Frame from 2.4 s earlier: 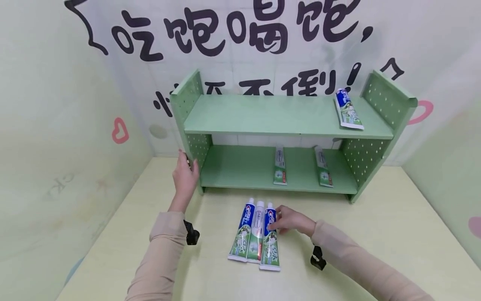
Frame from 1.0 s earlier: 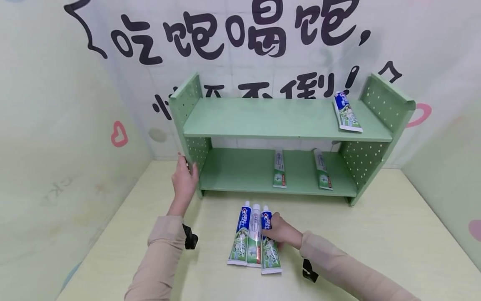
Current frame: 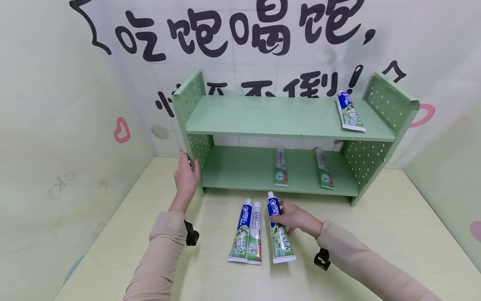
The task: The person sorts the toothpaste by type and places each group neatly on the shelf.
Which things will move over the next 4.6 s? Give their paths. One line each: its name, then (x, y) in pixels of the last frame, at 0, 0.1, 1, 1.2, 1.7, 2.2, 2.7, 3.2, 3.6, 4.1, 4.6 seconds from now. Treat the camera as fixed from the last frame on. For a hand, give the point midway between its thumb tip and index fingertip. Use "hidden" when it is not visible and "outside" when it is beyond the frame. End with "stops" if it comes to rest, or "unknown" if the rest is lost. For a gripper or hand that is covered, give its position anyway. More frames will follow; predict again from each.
blue and green Crest toothpaste tube: (279, 229) (280, 227) (286, 206) (287, 201) (288, 190) (291, 177) (297, 137) (293, 121) (292, 116) (290, 111) (292, 110)
right hand: (265, 211) (266, 209) (273, 186) (275, 181) (277, 168) (281, 154) (288, 117) (283, 104) stops

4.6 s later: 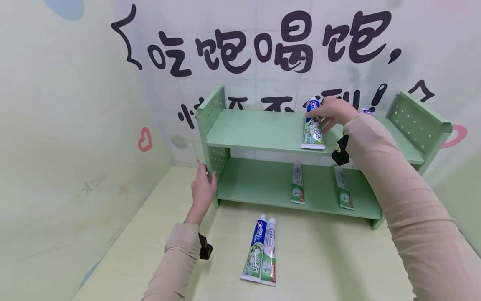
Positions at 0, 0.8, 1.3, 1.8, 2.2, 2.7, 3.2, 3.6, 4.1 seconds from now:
right hand: (303, 117) (304, 122) (301, 113) (298, 120) (288, 134) (274, 175) (270, 194) (265, 208) (267, 221)

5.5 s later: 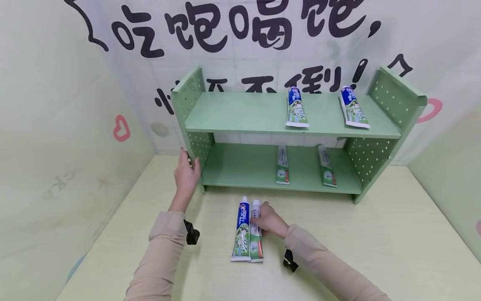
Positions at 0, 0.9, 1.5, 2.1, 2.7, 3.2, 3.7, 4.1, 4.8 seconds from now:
white and green toothpaste tube: (256, 232) (256, 234) (258, 232) (258, 218) (258, 201) (258, 191) (257, 182) (254, 176) (248, 168)
right hand: (248, 214) (247, 216) (249, 212) (249, 196) (249, 181) (251, 171) (248, 163) (246, 159) (241, 154)

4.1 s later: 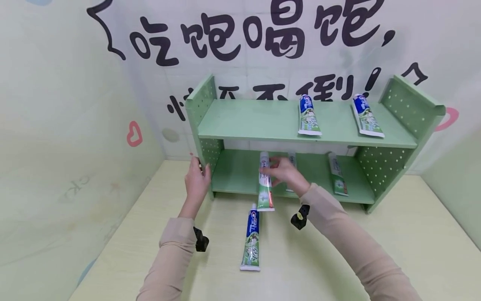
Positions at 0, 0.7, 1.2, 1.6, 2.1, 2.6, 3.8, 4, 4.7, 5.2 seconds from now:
white and green toothpaste tube: (265, 182) (259, 175) (256, 174) (254, 175) stops
right hand: (256, 165) (252, 160) (249, 160) (247, 161) (246, 161) (241, 161) (246, 163) (249, 164) (254, 179) (253, 198)

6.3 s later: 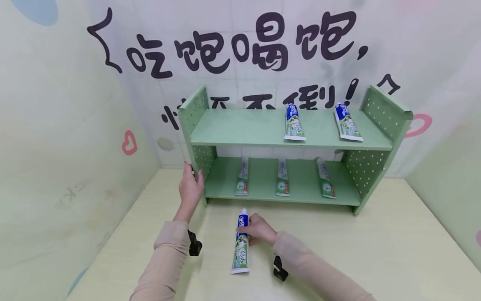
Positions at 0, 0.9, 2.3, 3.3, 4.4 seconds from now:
blue and green Crest toothpaste tube: (241, 242) (243, 243) (246, 229) (245, 209) (241, 169)
right hand: (234, 228) (234, 227) (232, 211) (231, 185) (228, 147)

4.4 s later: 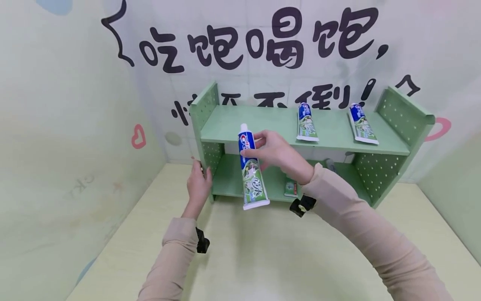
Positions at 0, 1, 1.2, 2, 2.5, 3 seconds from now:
blue and green Crest toothpaste tube: (252, 169) (250, 131) (250, 126) (249, 119) (250, 120) (253, 122)
right hand: (239, 146) (242, 114) (242, 112) (247, 106) stops

